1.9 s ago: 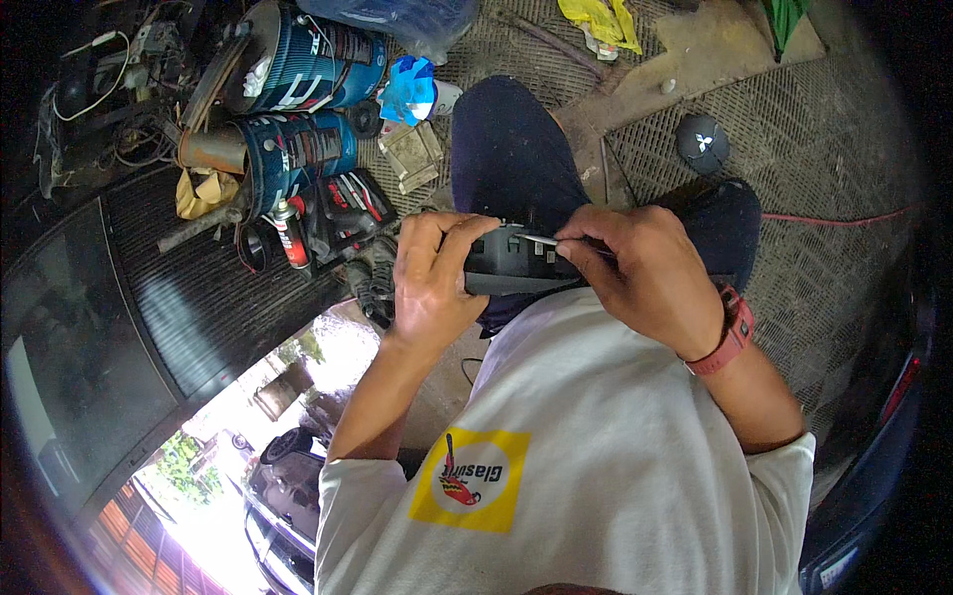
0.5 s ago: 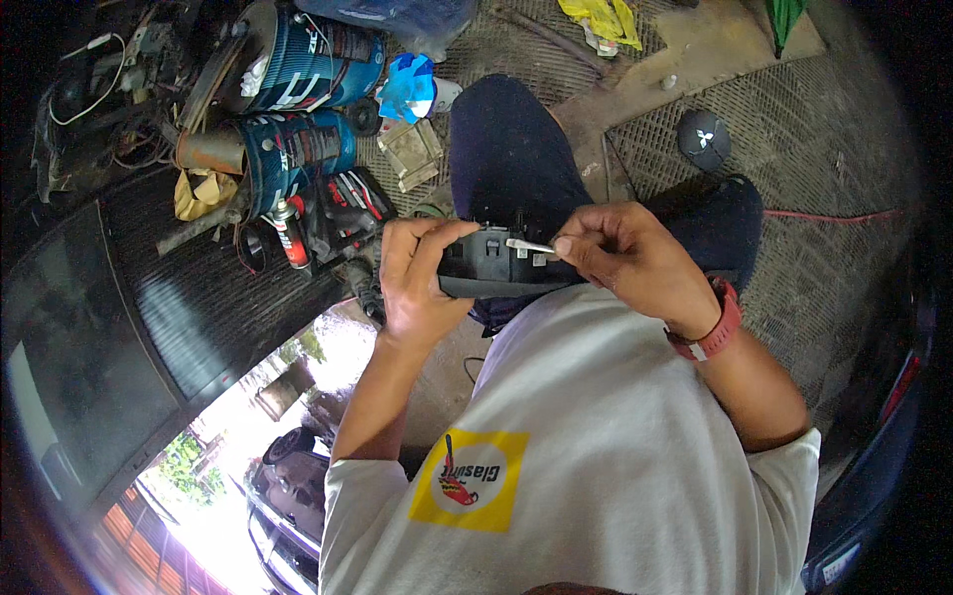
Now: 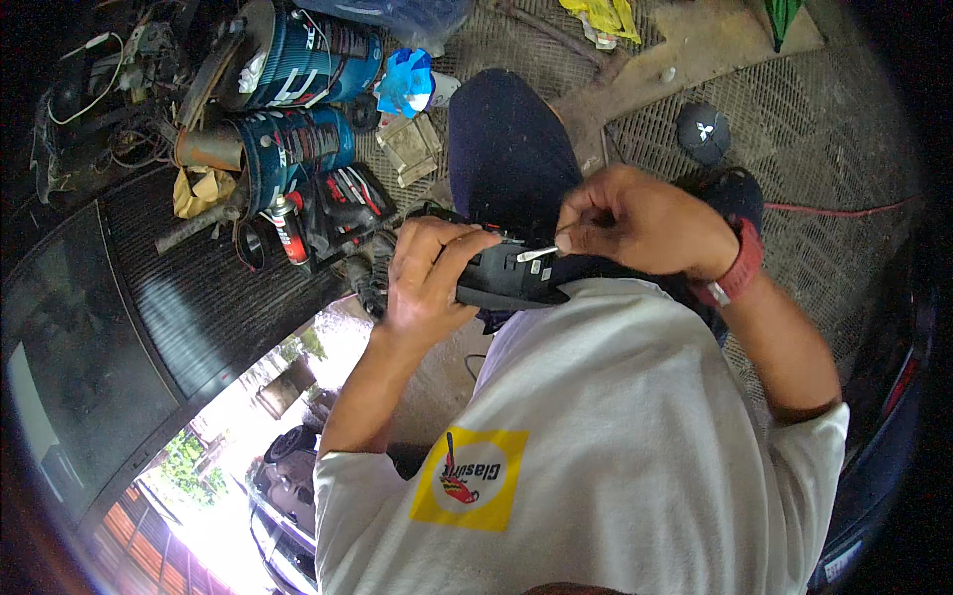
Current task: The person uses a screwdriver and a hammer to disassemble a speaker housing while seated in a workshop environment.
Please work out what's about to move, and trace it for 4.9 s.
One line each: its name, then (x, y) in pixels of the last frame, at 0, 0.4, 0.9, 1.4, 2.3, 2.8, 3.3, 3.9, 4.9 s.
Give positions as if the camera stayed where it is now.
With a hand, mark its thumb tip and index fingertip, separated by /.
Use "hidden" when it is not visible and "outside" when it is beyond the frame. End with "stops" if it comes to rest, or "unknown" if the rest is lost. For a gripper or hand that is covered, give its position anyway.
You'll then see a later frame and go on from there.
black plastic housing with metal center: (503, 274) (498, 268) (502, 237) (507, 270) (508, 229) (522, 218) (517, 222) (482, 225) (489, 240)
small metal screwdriver: (542, 251) (528, 243) (537, 226) (541, 242) (544, 213) (549, 207) (537, 210) (638, 146) (636, 157)
left hand: (477, 274)/(491, 235) (467, 268)/(481, 227) (489, 258)/(486, 199) (486, 277)/(500, 233) (493, 239)/(505, 192) (492, 230)/(518, 177) (494, 210)/(517, 176) (445, 236)/(454, 189) (471, 233)/(469, 195)
right hand: (561, 248)/(569, 251) (545, 242)/(552, 243) (562, 254)/(559, 245) (551, 244)/(558, 245) (553, 267)/(554, 244) (562, 268)/(562, 239) (551, 270)/(548, 238) (644, 177)/(635, 151) (671, 160)/(671, 148)

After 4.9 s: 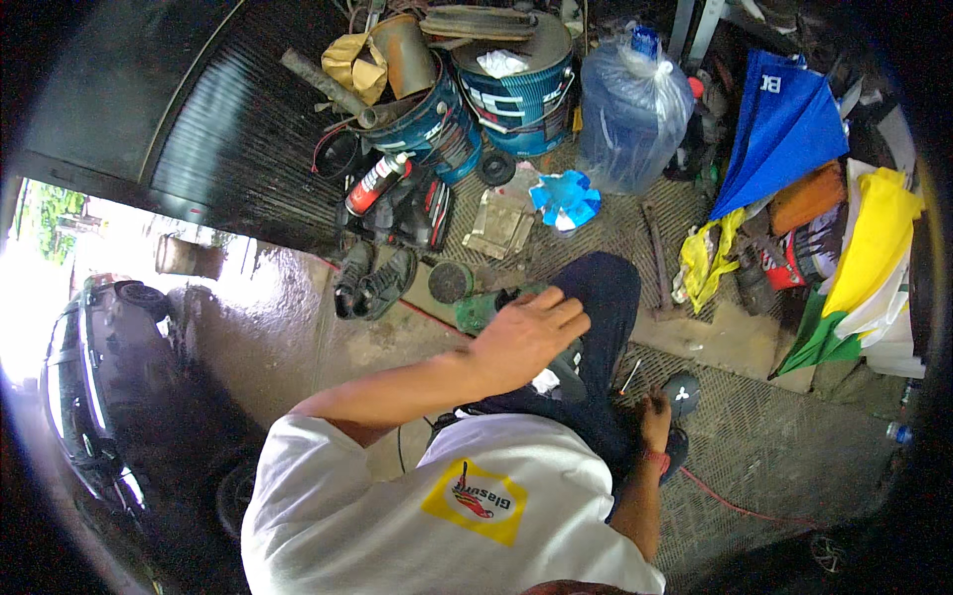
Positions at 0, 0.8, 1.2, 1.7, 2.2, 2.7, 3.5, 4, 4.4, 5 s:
black plastic housing with metal center: (554, 364) (539, 380) (534, 413) (448, 485) outside hidden (76, 328) (150, 357) (192, 350) (207, 348)
left hand: (544, 349)/(572, 328) (535, 370)/(565, 353) (519, 391)/(550, 377) (409, 447)/(463, 429) outside unknown
right hand: (642, 395)/(647, 387) (522, 416)/(565, 378) (503, 442)/(550, 399) (410, 525)/(479, 475) unknown

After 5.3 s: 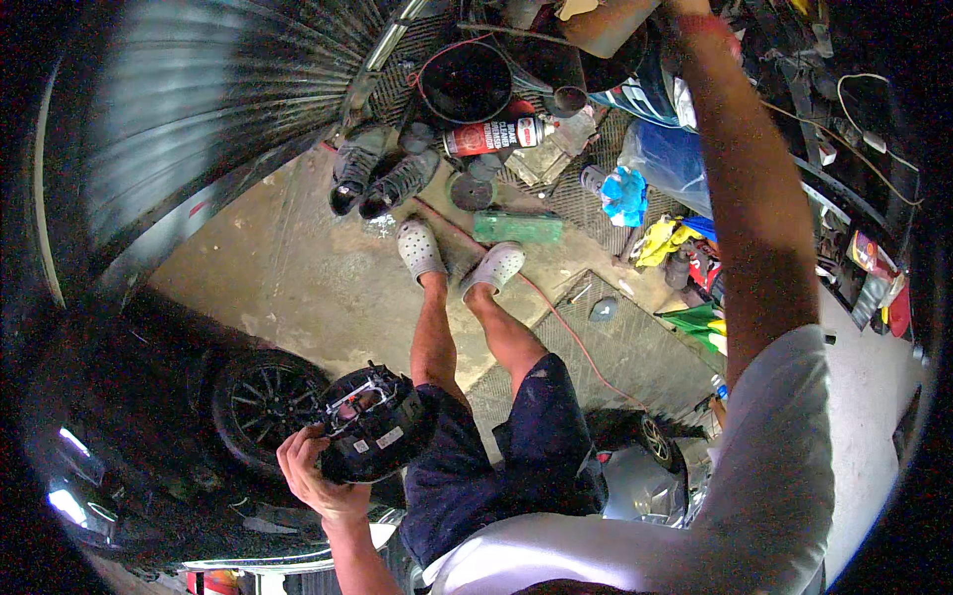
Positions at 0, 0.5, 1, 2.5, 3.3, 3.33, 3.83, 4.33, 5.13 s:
black plastic housing with metal center: (372, 424) (383, 418) (406, 405) (364, 359) (425, 370) (436, 372) (567, 432) (615, 437) (610, 309)
hammer with dark handle: hidden hidden hidden hidden (674, 380) (654, 388) (570, 453) (602, 454) (617, 336)
left hand: (364, 444)/(323, 442) (372, 437)/(333, 431) (395, 427)/(355, 418) (341, 387)/(319, 375) (391, 389)/(392, 380) (399, 391)/(404, 383) (556, 451)/(580, 457) (595, 479)/(618, 478) (604, 302)/(602, 290)
right hand: outside (576, 12)/(634, 14) (581, 34)/(614, 25) (547, 73)/(540, 55) (745, 344)/(729, 317) (714, 342)/(694, 319) (600, 414)/(575, 408) (624, 432)/(613, 414) (631, 321)/(625, 304)

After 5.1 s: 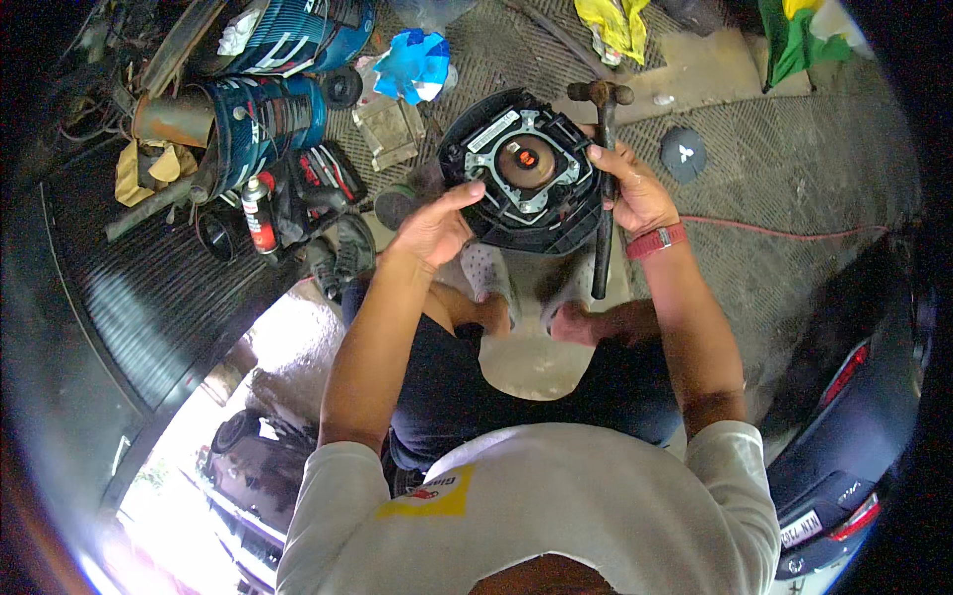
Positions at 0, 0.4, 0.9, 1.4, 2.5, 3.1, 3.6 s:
black plastic housing with metal center: (524, 171) (458, 83) (415, 68) (412, 57) (448, 68) (504, 137) (514, 138)
hammer with dark handle: (606, 186) (619, 144) (547, 122) (649, 200) (533, 96) (580, 110) (586, 117)
left hand: (467, 186)/(487, 165) (434, 87)/(435, 73) (400, 79)/(401, 63) (406, 78)/(393, 56) (357, 86)/(424, 62) (483, 141)/(469, 94) (501, 183)/(492, 94)
right hand: (582, 145)/(564, 134) (591, 101)/(596, 83) (551, 175)/(569, 150) (588, 235)/(605, 178) (489, 78)/(521, 76) (547, 125)/(563, 84) (554, 120)/(567, 92)

